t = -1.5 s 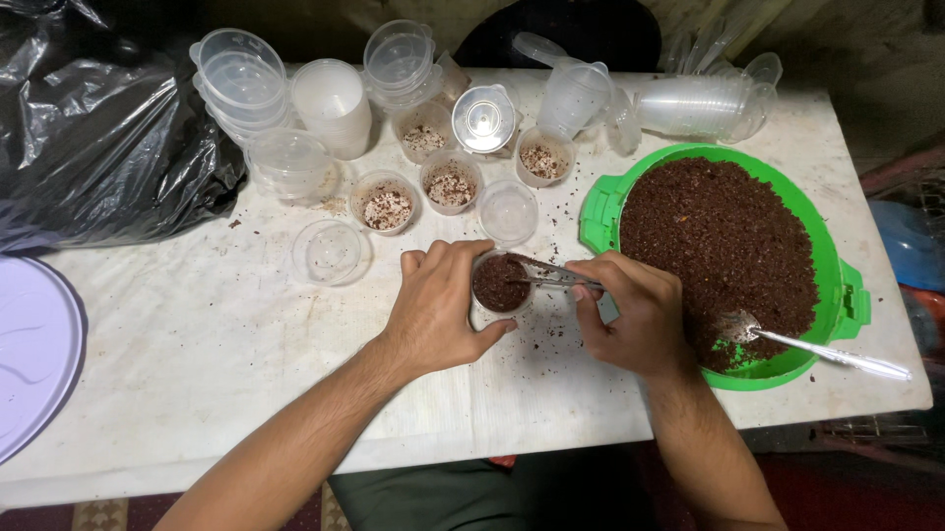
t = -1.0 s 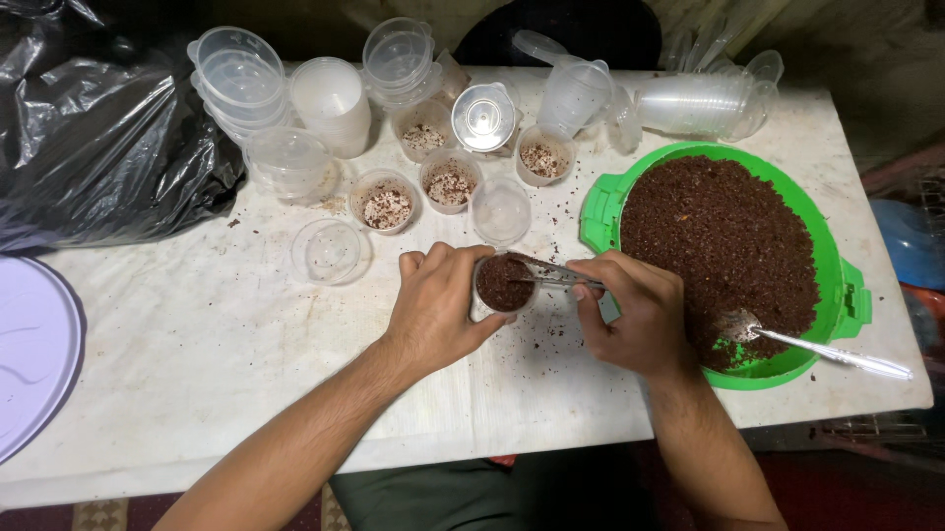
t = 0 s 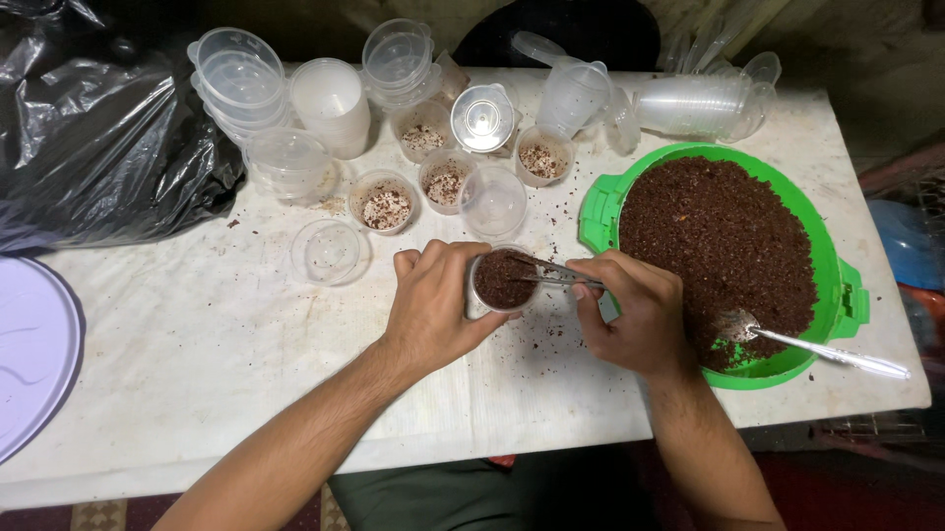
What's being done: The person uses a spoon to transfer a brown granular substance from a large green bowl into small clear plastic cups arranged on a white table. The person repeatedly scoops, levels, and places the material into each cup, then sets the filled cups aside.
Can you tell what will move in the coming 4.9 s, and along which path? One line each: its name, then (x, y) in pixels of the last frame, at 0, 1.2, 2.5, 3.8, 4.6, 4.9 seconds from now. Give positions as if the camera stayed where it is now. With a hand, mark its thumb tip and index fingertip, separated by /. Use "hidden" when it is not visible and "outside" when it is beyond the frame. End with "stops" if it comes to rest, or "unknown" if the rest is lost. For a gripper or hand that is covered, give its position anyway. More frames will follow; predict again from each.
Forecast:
left hand: (511, 313)/(488, 250) (501, 322)/(492, 247) (500, 308)/(496, 246) (500, 321)/(482, 238) (511, 312)/(486, 230) (513, 317)/(486, 227)

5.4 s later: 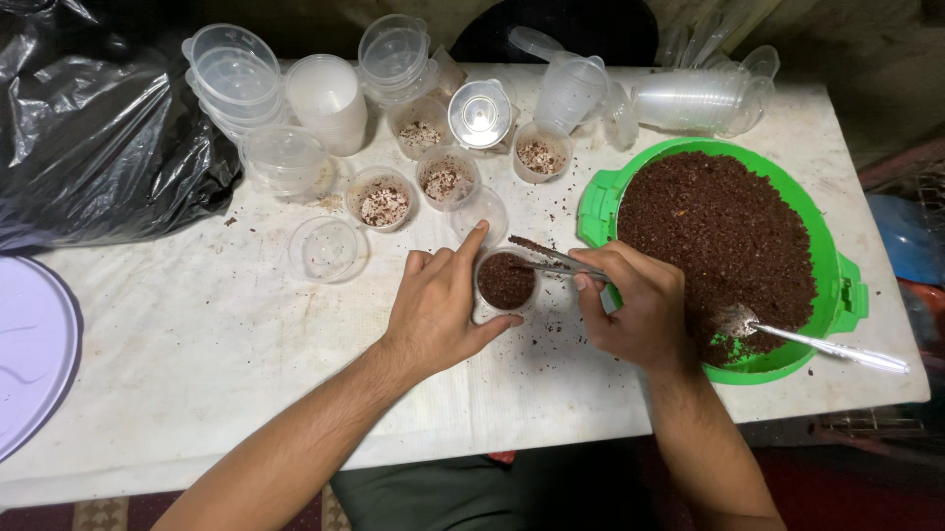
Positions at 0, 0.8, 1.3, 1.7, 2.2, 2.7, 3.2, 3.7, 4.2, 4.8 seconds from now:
small serrated metal tongs: (564, 263) (616, 254) (794, 293) (747, 349) (748, 348) (726, 338) (715, 331) (734, 321) (738, 318) (583, 285)
left hand: (512, 318)/(484, 224) (501, 319)/(425, 197) (626, 299)/(642, 290) (654, 304)/(684, 292) (651, 311)/(682, 305) (647, 310)/(682, 305) (643, 307)/(679, 304) (669, 266)/(688, 251) (635, 265)/(710, 257) (415, 248)/(464, 217)
right hand: (576, 271)/(563, 253) (637, 265)/(621, 246) (820, 313)/(813, 293) (762, 368)/(756, 351) (774, 362)/(769, 357) (746, 347)/(731, 333) (743, 336)/(723, 333) (768, 336)/(750, 334) (782, 336)/(759, 331) (618, 293)/(600, 293)

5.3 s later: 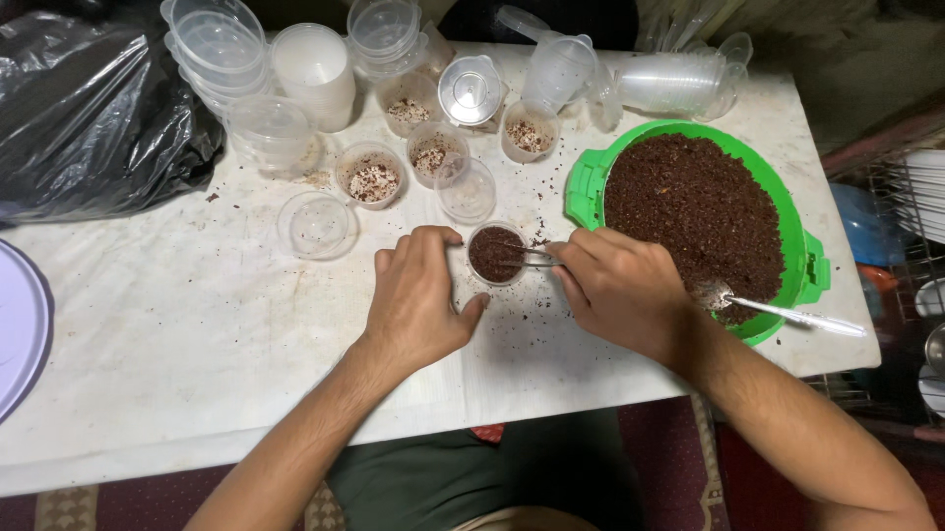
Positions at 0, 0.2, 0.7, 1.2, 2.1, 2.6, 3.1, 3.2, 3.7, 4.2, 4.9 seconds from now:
small serrated metal tongs: (539, 257) (538, 259) (541, 262) (540, 233) (539, 230) (536, 231) (544, 234) (544, 239) (539, 249) (531, 241) (531, 250)
left hand: (476, 306)/(459, 241) (485, 301)/(468, 229) (487, 289)/(470, 230) (481, 284)/(459, 221) (488, 276)/(461, 219) (486, 280)/(462, 219) stops
right hand: (555, 266)/(555, 255) (559, 274)/(555, 254) (555, 283)/(550, 258) (564, 240)/(558, 238) (560, 232)/(557, 235) (557, 231)/(556, 238) (567, 230)/(563, 243) (567, 237)/(562, 245) (564, 249)/(560, 254) (550, 240)/(547, 248) (550, 252)/(550, 259)

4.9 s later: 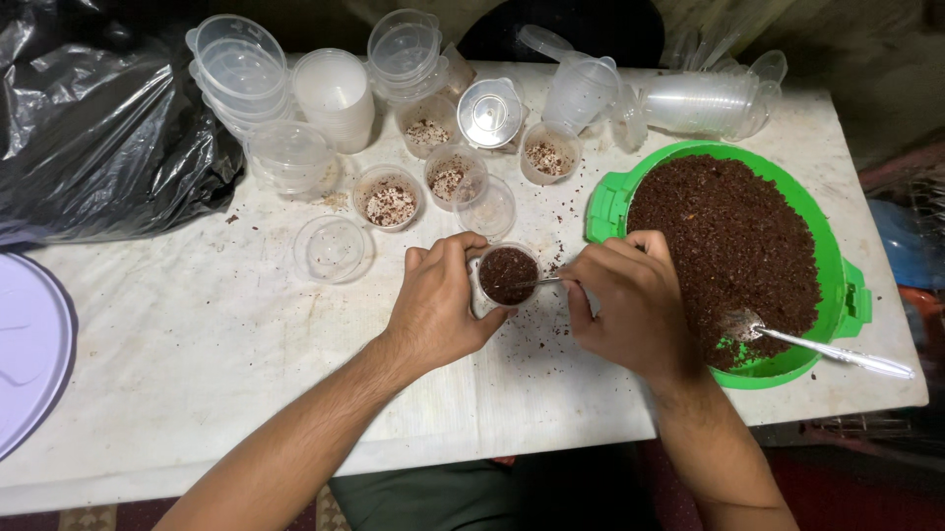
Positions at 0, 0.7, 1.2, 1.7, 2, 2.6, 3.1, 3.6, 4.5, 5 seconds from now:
small serrated metal tongs: (549, 280) (550, 258) (555, 253) (559, 255) (561, 261) (558, 282) (555, 281) (589, 269) (792, 345) (784, 354)
left hand: (498, 313)/(482, 248) (499, 313)/(481, 250) (498, 314)/(481, 249) (499, 313)/(483, 248) (498, 313)/(482, 249) (499, 314)/(483, 248) (498, 314)/(483, 247) (499, 333)/(465, 251) (686, 329)/(688, 326) (688, 332)/(696, 324)
right hand: (569, 283)/(569, 291) (566, 256)/(563, 267) (576, 254)/(570, 261) (580, 256)/(573, 261) (580, 267)/(572, 266) (570, 302)/(567, 284) (566, 303)/(565, 285) (605, 286)/(595, 278) (815, 364)/(816, 361) (836, 371)/(835, 382)

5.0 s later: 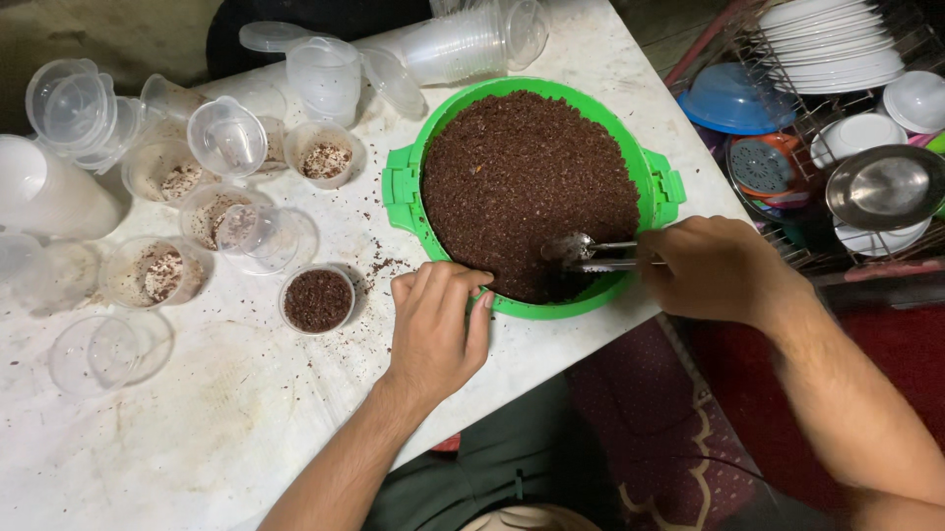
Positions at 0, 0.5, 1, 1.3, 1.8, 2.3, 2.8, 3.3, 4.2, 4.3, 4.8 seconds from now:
small serrated metal tongs: (610, 264) (568, 260) (556, 261) (566, 255) (583, 241) (401, 279) (350, 280) (364, 290) (362, 293) (367, 296) (330, 279)
left hand: (488, 291)/(492, 280) (486, 292)/(493, 283) (486, 292)/(490, 281) (487, 285)/(490, 273) (460, 217)/(493, 194) (236, 277)/(305, 223) (209, 301)/(172, 234) (261, 362)/(246, 297) (334, 335)/(281, 292) stops
right hand: (650, 264)/(660, 272) (594, 253)/(602, 275) (588, 256)/(581, 272) (607, 259)/(596, 275) (624, 248)/(618, 264) (449, 278)/(448, 294) (374, 286)/(381, 281) (385, 301)/(389, 285) (381, 311)/(372, 291) (383, 311)/(372, 289) (350, 292)/(329, 272)

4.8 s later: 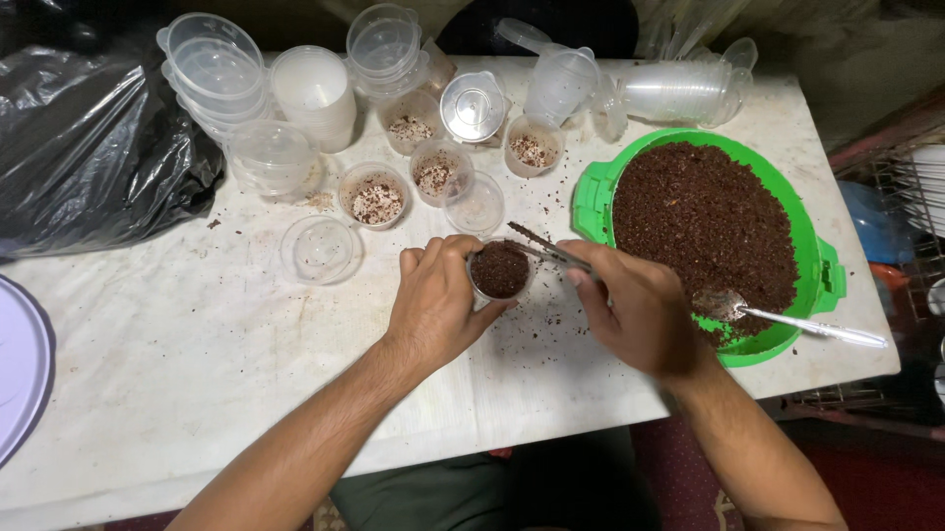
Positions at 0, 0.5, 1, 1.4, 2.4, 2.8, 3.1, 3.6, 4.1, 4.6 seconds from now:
small serrated metal tongs: (555, 252) (546, 253) (543, 249) (543, 246) (541, 260) (537, 267) (536, 269) (542, 274) (549, 275) (549, 262)
right hand: (571, 270)/(555, 246) (576, 252)/(564, 255) (571, 252)/(559, 250) (570, 249)/(557, 247) (567, 259)/(555, 260) (565, 264)/(552, 269) (563, 265)/(553, 271) (567, 266)/(559, 276) (582, 267)/(576, 275) (581, 262)/(568, 262)

